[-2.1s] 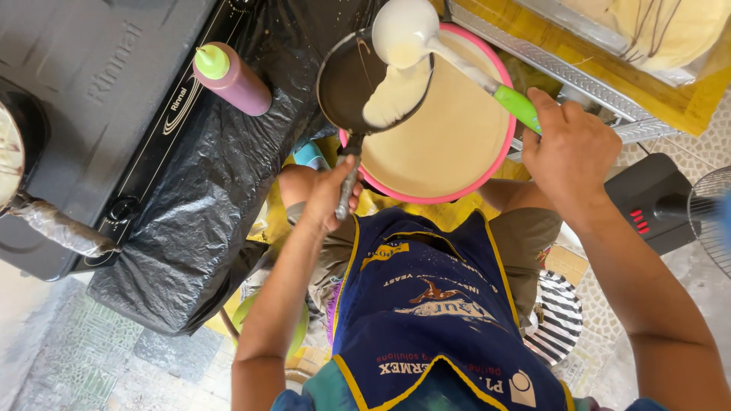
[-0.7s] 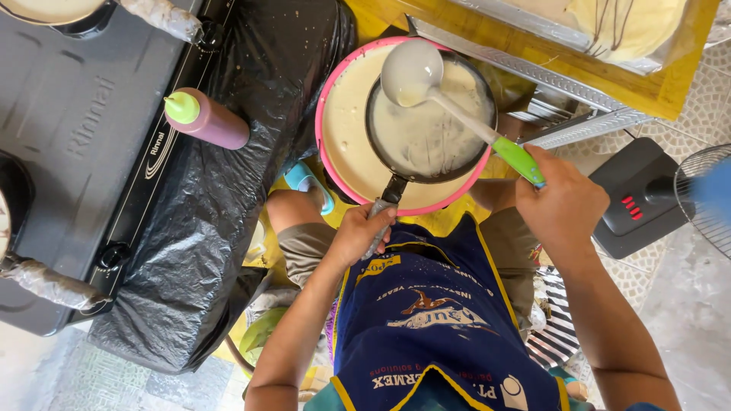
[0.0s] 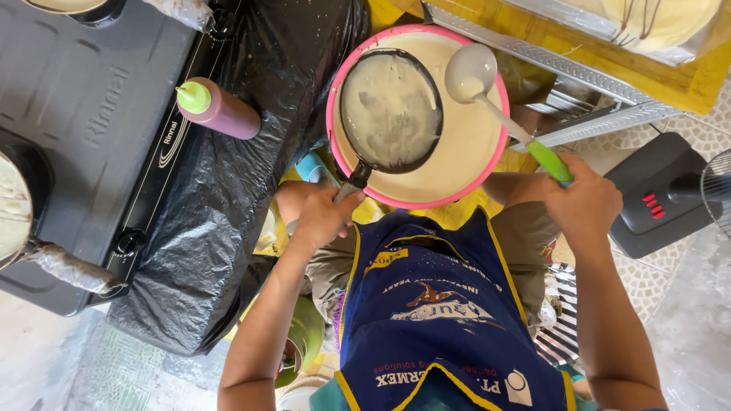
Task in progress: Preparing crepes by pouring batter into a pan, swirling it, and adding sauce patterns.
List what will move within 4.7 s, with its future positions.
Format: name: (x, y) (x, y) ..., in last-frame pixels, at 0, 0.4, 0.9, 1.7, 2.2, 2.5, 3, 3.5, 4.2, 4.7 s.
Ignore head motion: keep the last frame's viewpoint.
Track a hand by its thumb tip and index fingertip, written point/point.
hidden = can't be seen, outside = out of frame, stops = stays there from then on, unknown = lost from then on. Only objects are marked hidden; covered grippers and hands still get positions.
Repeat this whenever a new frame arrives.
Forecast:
black crepe pan with wrapped handle: (391, 111) (417, 123) (416, 121) (398, 122) (290, 99) (27, 166) outside outside (10, 216) (10, 216)
black crepe pan with wrapped handle: (8, 208) (8, 208) (8, 208) (8, 208) outside (95, 23) (529, 37) outside outside (117, 270)
ladle with green handle: (503, 116) (487, 155) (478, 180) (475, 198) stops
left hand: (364, 193)/(349, 212) (349, 197)/(330, 191) (346, 201)/(337, 190) (361, 208)/(352, 209) (293, 244)/(303, 243) (87, 256)/(117, 256) (29, 287)/(79, 242) (250, 247)/(284, 252) (438, 217)/(410, 173) (261, 336)/(249, 335)
right hand: (553, 180)/(557, 156) (526, 202)/(529, 179) (506, 201)/(505, 182) (266, 264)/(260, 254) outside (242, 165)/(198, 156) (580, 184)/(539, 163) (638, 116)/(698, 78) (520, 132)/(465, 161) (233, 156)/(241, 88)

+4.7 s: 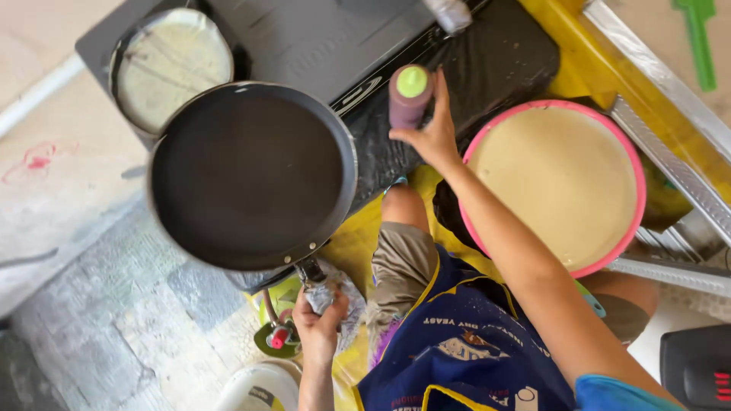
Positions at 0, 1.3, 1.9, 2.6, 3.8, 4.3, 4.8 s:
black crepe pan with wrapped handle: (252, 176) (462, 160) (420, 154) (521, 173) (539, 147) (601, 181) (620, 201)
ladle with green handle: (587, 297) (587, 297) (621, 271) (669, 233) (623, 174) (606, 199) (658, 213)
sauce squeeze bottle with green cap: (409, 100) (582, 188) (391, 104) stops
left hand: (348, 299)/(337, 293) (430, 266)/(424, 283) (403, 282)/(388, 290) (454, 240)/(430, 240) (489, 230)/(490, 244) (536, 223)/(524, 244) (528, 257)/(513, 267)
right hand: (393, 131)/(438, 80) (561, 200)/(578, 157) (464, 194)/(474, 166) (721, 275)/(715, 271) (701, 263)/(699, 220) (665, 280)/(678, 246) (709, 303)/outside

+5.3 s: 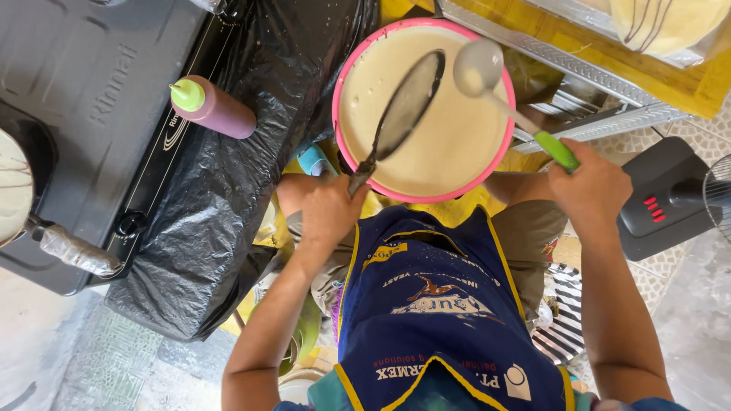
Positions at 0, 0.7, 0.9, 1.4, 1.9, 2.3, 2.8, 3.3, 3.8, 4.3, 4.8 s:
black crepe pan with wrapped handle: (409, 105) (418, 108) (428, 108) (424, 100) (383, 84) outside outside outside outside outside hidden
black crepe pan with wrapped handle: hidden hidden hidden hidden outside outside outside outside outside outside (101, 225)
ladle with green handle: (516, 118) (483, 173) (482, 184) (474, 189) (484, 189) stops
left hand: (370, 187)/(348, 196) (354, 177)/(343, 180) (361, 181)/(343, 175) (362, 179)/(347, 179) (367, 173)/(360, 183) (275, 53)/(289, 76) outside (285, 57)/(338, 60) (357, 144)/(376, 144) (408, 163)/(397, 134) (236, 293)/(233, 294)
right hand: (560, 165)/(562, 140) (507, 194)/(505, 178) (497, 200)/(490, 180) (448, 201)/(457, 173) outside outside (600, 70)/(560, 48) (671, 117)/(688, 108) (662, 104)/(717, 68) (398, 143)/(375, 174) (204, 129)/(211, 75)

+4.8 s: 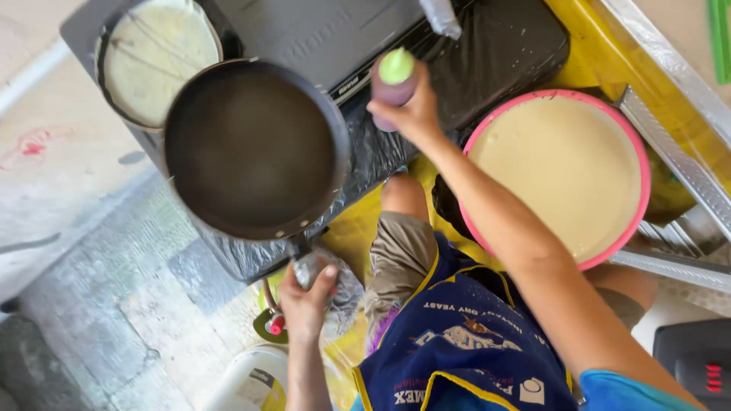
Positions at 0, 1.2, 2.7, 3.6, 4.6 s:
black crepe pan with wrapped handle: (255, 150) (496, 155) hidden (637, 165) (549, 148)
sauce squeeze bottle with green cap: (393, 91) (643, 212) (405, 94) stops
left hand: (332, 267)/(324, 264) (456, 262)/(441, 270) (278, 308)/(283, 320) (281, 316)/(277, 321) (489, 260)/(482, 251)
right hand: (371, 104)/(405, 60) (605, 201)/(644, 174) (679, 267)/(682, 269) (663, 265)/(635, 235) (572, 271)/(592, 261)

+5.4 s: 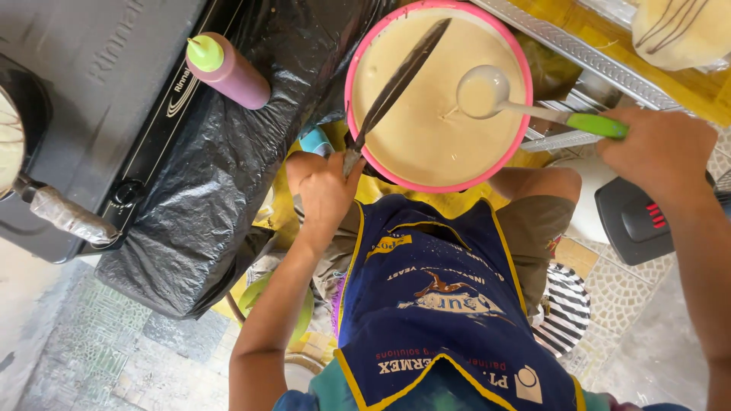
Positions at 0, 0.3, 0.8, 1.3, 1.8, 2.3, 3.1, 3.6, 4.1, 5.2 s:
black crepe pan with wrapped handle: (6, 143) (6, 143) (6, 143) (6, 143) (6, 143) (6, 143) (6, 143) (6, 143) (6, 143) outside
black crepe pan with wrapped handle: (403, 78) (422, 69) (393, 68) (421, 48) (466, 97) (473, 100) (446, 96) (451, 98) (460, 77) outside
ladle with green handle: (537, 112) (508, 102) (492, 55) (468, 107) (501, 89) (499, 99) (504, 160) (488, 184) (495, 182) (495, 182)
left hand: (364, 163)/(340, 158) (392, 142)/(385, 162) (369, 144)/(380, 163) (411, 141)/(416, 158) (424, 174)/(418, 188) (426, 181)/(424, 198) (374, 156)/(356, 162) (376, 166)/(365, 174) (379, 174)/(379, 166) (32, 194)/(71, 193)
right hand: (608, 140)/(603, 117) (577, 145)/(580, 108) (555, 113)/(560, 76) (542, 163)/(534, 129) (549, 150)/(558, 122) (556, 159)/(558, 129) (539, 189)/(538, 168) (471, 188)/(494, 184) (293, 220)/(278, 204) (324, 81)/(285, 66)

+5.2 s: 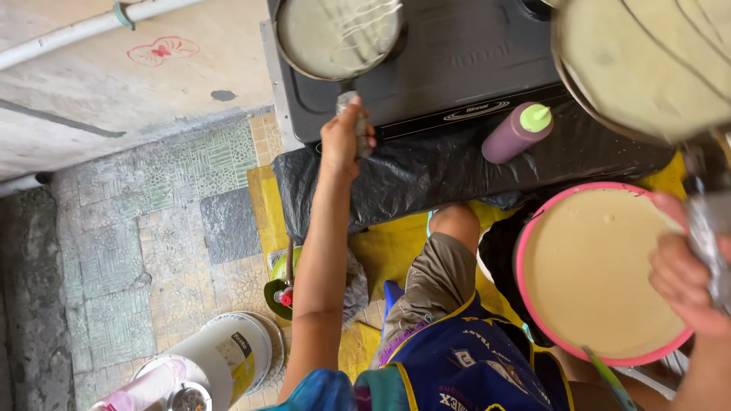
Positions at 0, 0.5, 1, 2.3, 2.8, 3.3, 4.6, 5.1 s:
black crepe pan with wrapped handle: (657, 51) outside outside (379, 137) (585, 251) (625, 287) (590, 253) (616, 238)
black crepe pan with wrapped handle: (339, 25) (296, 16) hidden (327, 38) stops
ladle with green handle: (605, 374) (605, 374) (605, 374) (605, 374) (605, 374) (605, 374) (640, 357) outside
sauce squeeze bottle with green cap: (515, 134) (515, 134) (515, 134) (531, 132) (659, 335) (717, 403) (524, 140) (524, 140)
left hand: (358, 100)/(368, 116) (373, 87)/(372, 91) (466, 155)/(468, 144) (418, 277)/(415, 269) (519, 310)/(500, 317) (545, 330)/(525, 334) (524, 302)/(495, 303) (545, 271)/(518, 260)
right hand: (712, 244)/(656, 198) outside outside (503, 152)/(572, 115) (616, 316)/(652, 291) (662, 366)/(696, 355) (646, 376)/(644, 381) outside

